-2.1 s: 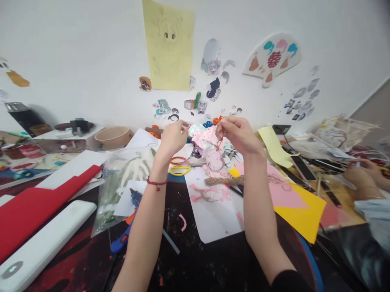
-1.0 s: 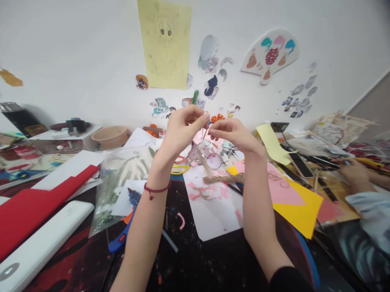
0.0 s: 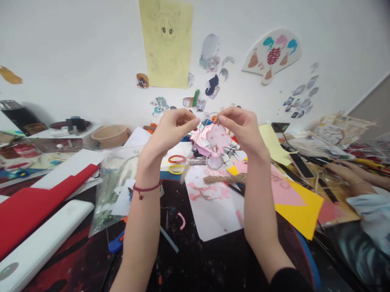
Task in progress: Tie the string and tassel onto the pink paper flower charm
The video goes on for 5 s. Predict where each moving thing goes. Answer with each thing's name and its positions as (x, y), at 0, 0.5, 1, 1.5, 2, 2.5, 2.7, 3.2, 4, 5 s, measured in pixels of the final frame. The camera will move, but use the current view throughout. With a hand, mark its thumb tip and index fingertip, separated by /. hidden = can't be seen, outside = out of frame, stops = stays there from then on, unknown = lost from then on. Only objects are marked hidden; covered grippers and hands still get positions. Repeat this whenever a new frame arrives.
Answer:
pink paper flower charm on twine loop: (219, 137) (218, 137) (226, 127) (195, 164) (224, 151) (225, 162) (217, 169) (228, 167) (231, 162) (223, 162)
beige tassel with white ornament: (185, 172) (203, 180) (202, 178) (181, 174) (180, 174) (177, 167) (176, 164) (179, 167) (171, 169) (174, 169)
left hand: (201, 122)/(200, 127) (212, 130)/(211, 134) (213, 127)/(209, 135) (222, 118)/(210, 128) (209, 123)/(206, 134) (209, 120)/(207, 128) (210, 120)/(207, 128) (215, 123)/(211, 131) (213, 127)/(211, 134) (210, 127)/(210, 134)
right hand: (217, 117)/(217, 120) (215, 119)/(216, 121) (228, 109)/(228, 113) (207, 132)/(205, 129) (229, 110)/(228, 118) (216, 129)/(215, 125) (215, 135)/(215, 130) (215, 135)/(218, 131) (213, 133)/(217, 134) (210, 127)/(213, 127)

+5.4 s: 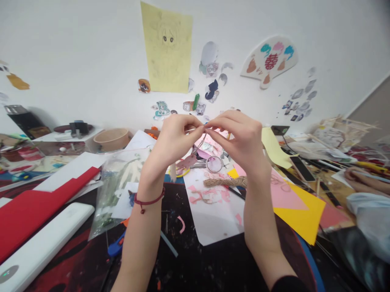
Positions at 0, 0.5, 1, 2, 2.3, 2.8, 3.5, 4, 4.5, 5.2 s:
pink paper flower charm on twine loop: (190, 162) (202, 169) (211, 165) (207, 168) (191, 164) (202, 167) (197, 165) (208, 165) (202, 168) (203, 164)
beige tassel with white ornament: (172, 172) (172, 172) (174, 172) (180, 171) (180, 167) (187, 170) (190, 170) (207, 169) (196, 163) (202, 162)
left hand: (203, 130)/(204, 138) (200, 130)/(202, 138) (199, 128)/(204, 135) (200, 123)/(203, 127) (199, 126)/(204, 129) (202, 126)/(206, 131) (202, 120)/(201, 125) (205, 122)/(205, 124) (199, 116)/(201, 120) (205, 107)/(201, 113)
right hand: (210, 128)/(205, 130) (208, 129)/(207, 133) (211, 125)/(210, 135) (213, 122)/(211, 117) (208, 126)/(204, 128) (215, 125)/(213, 129) (206, 122)/(208, 115) (209, 125)/(211, 125) (213, 120)/(217, 120) (217, 112)/(220, 114)

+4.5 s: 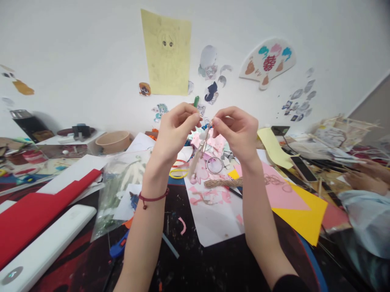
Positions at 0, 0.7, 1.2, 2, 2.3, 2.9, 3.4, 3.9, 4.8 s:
pink paper flower charm on twine loop: (202, 169) (203, 165) (208, 161) (207, 163) (202, 160) (210, 162) (212, 155) (212, 152) (208, 147)
beige tassel with white ornament: (195, 164) (201, 163) (200, 159) (206, 159) (199, 153) (211, 153) (216, 152) (214, 150) hidden
left hand: (198, 118)/(199, 122) (203, 110)/(200, 115) (204, 108)/(200, 117) (213, 125)/(206, 134) (210, 127)/(205, 139) (217, 122)/(220, 114) (223, 123)/(224, 112) (220, 120)/(220, 122) (208, 125)/(212, 121)
right hand: (211, 122)/(215, 122) (215, 114)/(218, 116) (214, 115)/(216, 116) (217, 109)/(219, 114) (209, 112)/(213, 116) (225, 108)/(228, 111) (221, 113)/(235, 105) (222, 111)/(228, 108) (218, 118)/(226, 108)

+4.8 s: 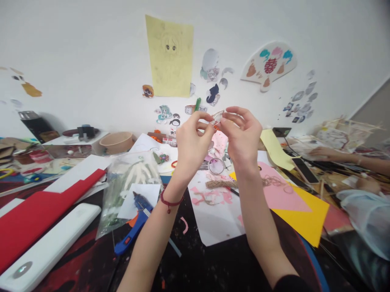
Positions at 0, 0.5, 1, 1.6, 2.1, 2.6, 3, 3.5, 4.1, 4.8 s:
pink paper flower charm on twine loop: (210, 148) (209, 148) (207, 145) (212, 151) (216, 162) (207, 165) (204, 163) (217, 163) (210, 191) (214, 187)
beige tassel with white ornament: hidden hidden (205, 142) (211, 150) (216, 157) (206, 160) (205, 159) (203, 157) (201, 155) (205, 153)
left hand: (210, 127)/(214, 123) (206, 123)/(206, 125) (205, 122)/(205, 123) (209, 122)/(210, 125) (214, 128)/(216, 132) (209, 134)/(210, 137) (209, 138)/(212, 138) (214, 134)/(216, 135) (217, 131)/(216, 131) (214, 124)/(219, 122)
right hand: (220, 120)/(228, 110) (213, 119)/(219, 112) (206, 122)/(213, 116) (214, 123)/(215, 124) (214, 122)/(216, 122) (220, 123)/(216, 123) (216, 128)/(218, 129) (220, 124)/(222, 126) (220, 136)/(220, 138) (220, 127)/(217, 123)

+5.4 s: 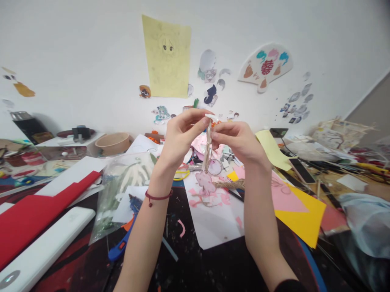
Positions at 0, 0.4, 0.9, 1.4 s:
pink paper flower charm on twine loop: (206, 182) (197, 188) (212, 181) (224, 173)
beige tassel with white ornament: (207, 156) (204, 152) (202, 135) (186, 111)
left hand: (210, 120)/(213, 117) (202, 111)/(207, 106) (192, 105)/(191, 101) (179, 104)/(179, 97)
right hand: (209, 138)/(209, 137) (204, 146)/(195, 146) (207, 152)/(210, 160) (217, 150)/(217, 156)

